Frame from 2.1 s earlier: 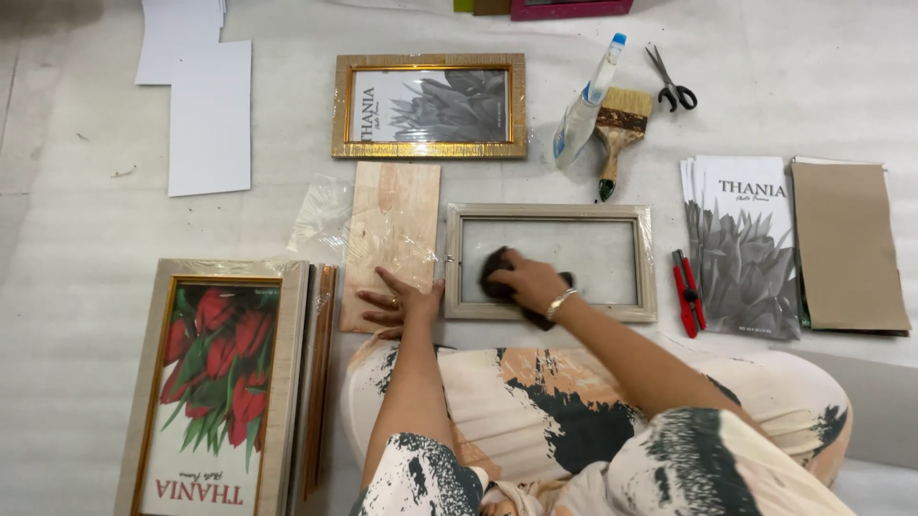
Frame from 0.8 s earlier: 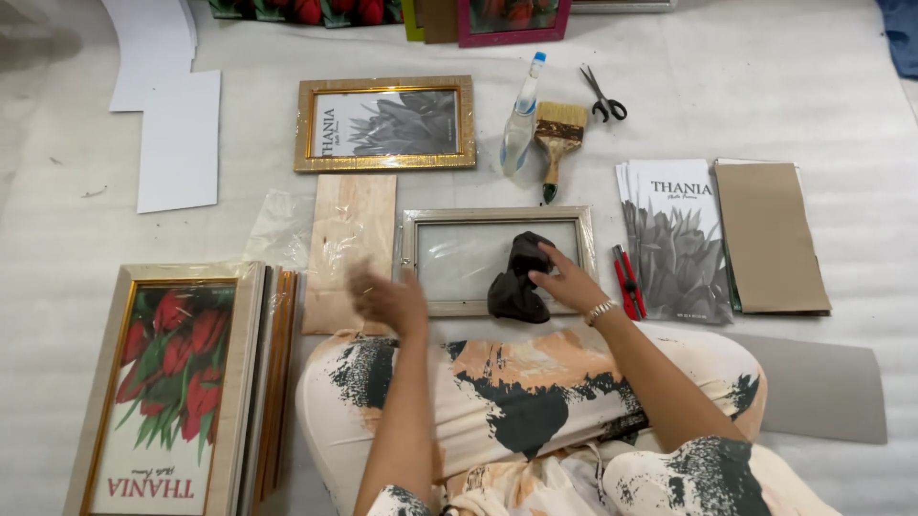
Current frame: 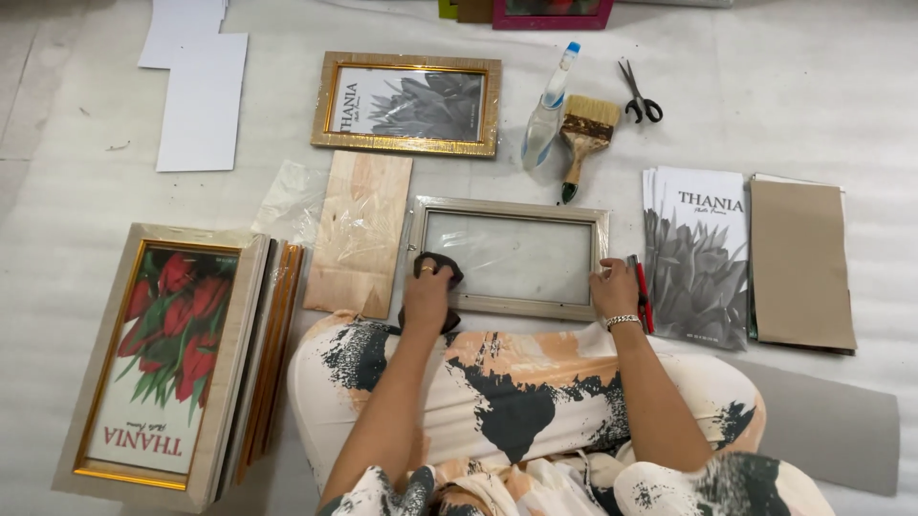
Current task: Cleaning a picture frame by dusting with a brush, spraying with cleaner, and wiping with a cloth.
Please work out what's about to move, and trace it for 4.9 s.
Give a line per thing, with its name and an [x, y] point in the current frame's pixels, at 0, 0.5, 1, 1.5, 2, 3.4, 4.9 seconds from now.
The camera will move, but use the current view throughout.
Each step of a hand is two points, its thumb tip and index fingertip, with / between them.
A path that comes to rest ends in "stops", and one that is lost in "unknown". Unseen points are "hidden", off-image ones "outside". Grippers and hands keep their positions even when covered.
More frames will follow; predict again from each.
dark wiping cloth: [436, 284] [493, 284] [443, 280] [559, 299] [487, 280] [456, 240] [572, 251]
left hand: [444, 285]/[453, 274] [521, 296]/[530, 280] [451, 292]/[448, 264] [561, 312]/[572, 296] [483, 281]/[490, 255] [461, 256]/[457, 225] [588, 246]/[597, 229]
right hand: [591, 276]/[602, 266] [594, 276]/[606, 271] [590, 277]/[599, 273] [600, 279]/[606, 265] [593, 277]/[608, 260] [591, 272]/[607, 247] [599, 273]/[610, 246]

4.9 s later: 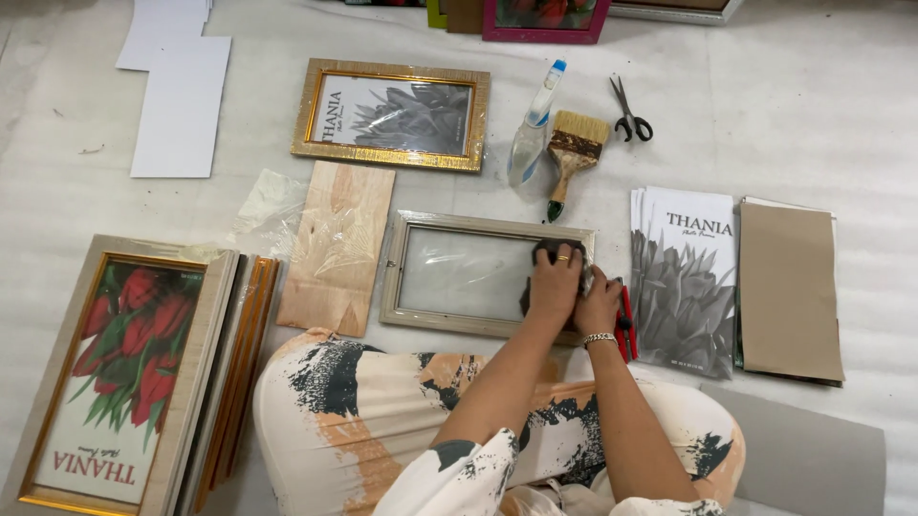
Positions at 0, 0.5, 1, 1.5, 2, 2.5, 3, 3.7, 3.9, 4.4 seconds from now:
dark wiping cloth: [554, 272] [424, 260] [522, 292] [495, 293] [471, 294] [480, 300] [473, 300] [550, 322] [538, 320] [449, 281]
left hand: [570, 269]/[579, 251] [428, 275]/[432, 246] [532, 294]/[542, 288] [505, 301]/[511, 291] [474, 303]/[485, 295] [491, 307]/[500, 296] [479, 315]/[492, 305] [558, 327]/[570, 318] [534, 330]/[550, 321] [456, 290]/[460, 276]

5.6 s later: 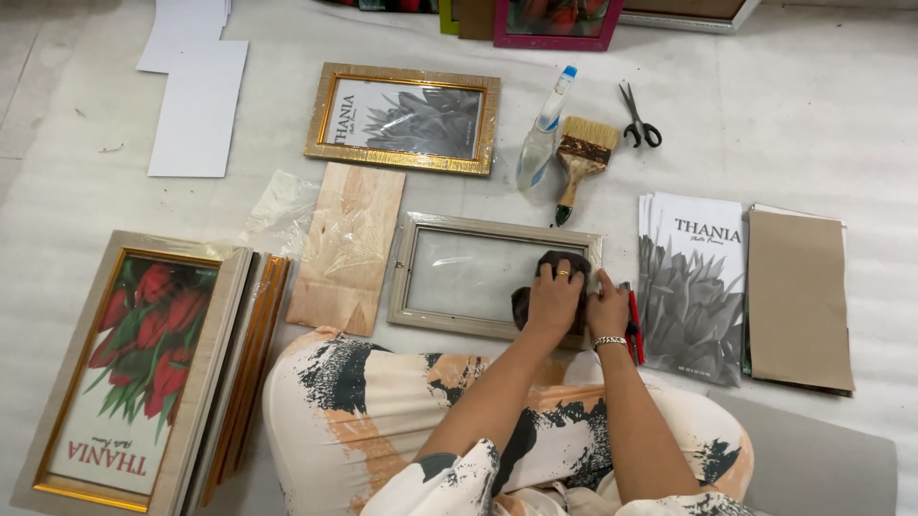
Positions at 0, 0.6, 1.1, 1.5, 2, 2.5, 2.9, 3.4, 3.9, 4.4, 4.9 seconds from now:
dark wiping cloth: [552, 282] [434, 251] [557, 278] [445, 258] [553, 298] [435, 280] [502, 299] [459, 293] [435, 271] [442, 278] [472, 257]
left hand: [567, 286]/[577, 275] [443, 262]/[440, 239] [576, 280]/[582, 266] [448, 273]/[459, 253] [573, 297]/[578, 286] [436, 298]/[446, 287] [517, 305]/[518, 304] [465, 302]/[472, 296] [444, 272]/[445, 264] [442, 292]/[456, 277] [475, 265]/[487, 252]

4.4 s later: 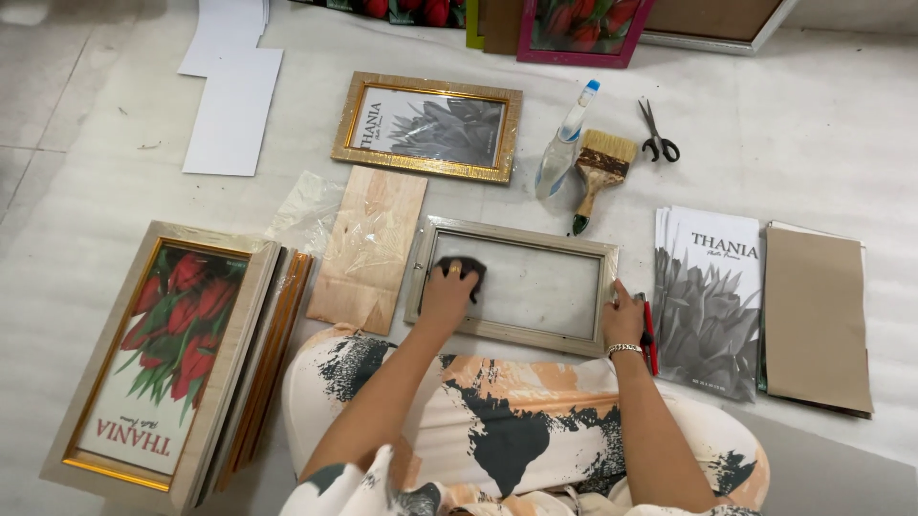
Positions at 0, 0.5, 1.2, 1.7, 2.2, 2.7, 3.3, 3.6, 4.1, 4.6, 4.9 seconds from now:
dark wiping cloth: [458, 280] [488, 260] [506, 298] [531, 292] [551, 271] [548, 322] [570, 279] [564, 331] [552, 267] [529, 296] [525, 263]
left hand: [457, 293]/[471, 279] [491, 268]/[503, 255] [508, 304]/[523, 298] [537, 299]/[550, 290] [561, 274]/[578, 261] [549, 339]/[566, 327] [582, 286]/[593, 272] [570, 338]/[578, 336] [560, 274]/[576, 261] [529, 302]/[549, 295] [523, 272]/[545, 260]

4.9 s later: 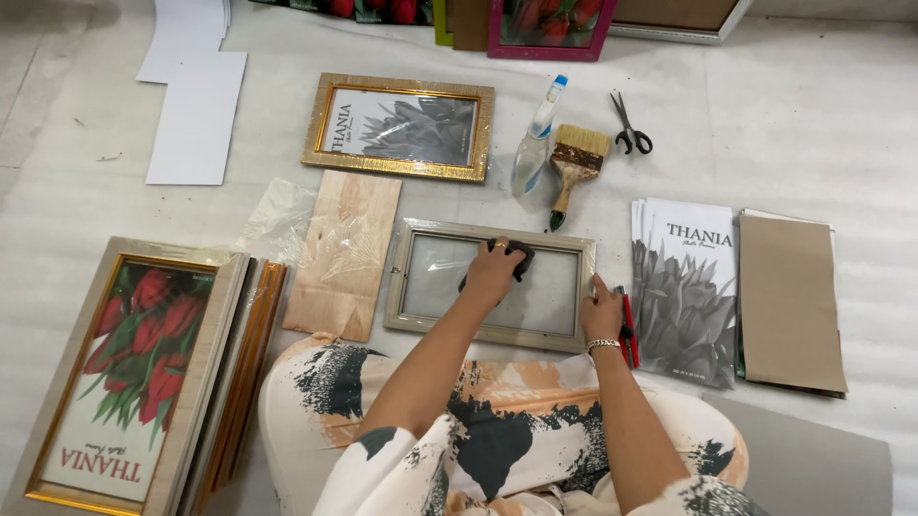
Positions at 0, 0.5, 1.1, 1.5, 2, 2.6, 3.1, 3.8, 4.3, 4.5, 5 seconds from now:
dark wiping cloth: [502, 262] [482, 296] [448, 317] [449, 253] [427, 309] [436, 265] [444, 278] [485, 309] [504, 294] [508, 319] [527, 272]
left hand: [500, 271]/[521, 258] [479, 302]/[500, 295] [441, 322]/[463, 312] [444, 258]/[462, 244] [424, 324]/[438, 302] [442, 273]/[444, 254] [443, 287]/[457, 266] [489, 313]/[507, 302] [508, 304]/[527, 290] [513, 329]/[532, 317] [539, 279]/[553, 265]

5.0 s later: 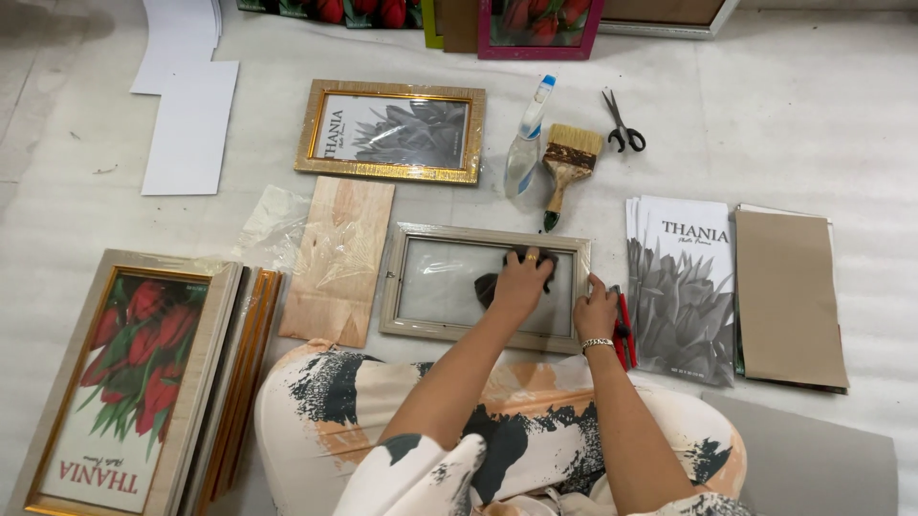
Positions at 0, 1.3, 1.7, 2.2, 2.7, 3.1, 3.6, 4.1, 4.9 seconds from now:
dark wiping cloth: [519, 274] [533, 317] [540, 279] [523, 297] [494, 330] [488, 266] [452, 326] [456, 267] [432, 263]
left hand: [532, 281]/[545, 266] [545, 321]/[557, 311] [550, 285]/[563, 269] [525, 304]/[549, 293] [492, 340]/[517, 330] [493, 270]/[511, 254] [446, 338]/[469, 324] [454, 273]/[473, 258] [435, 270]/[446, 251]

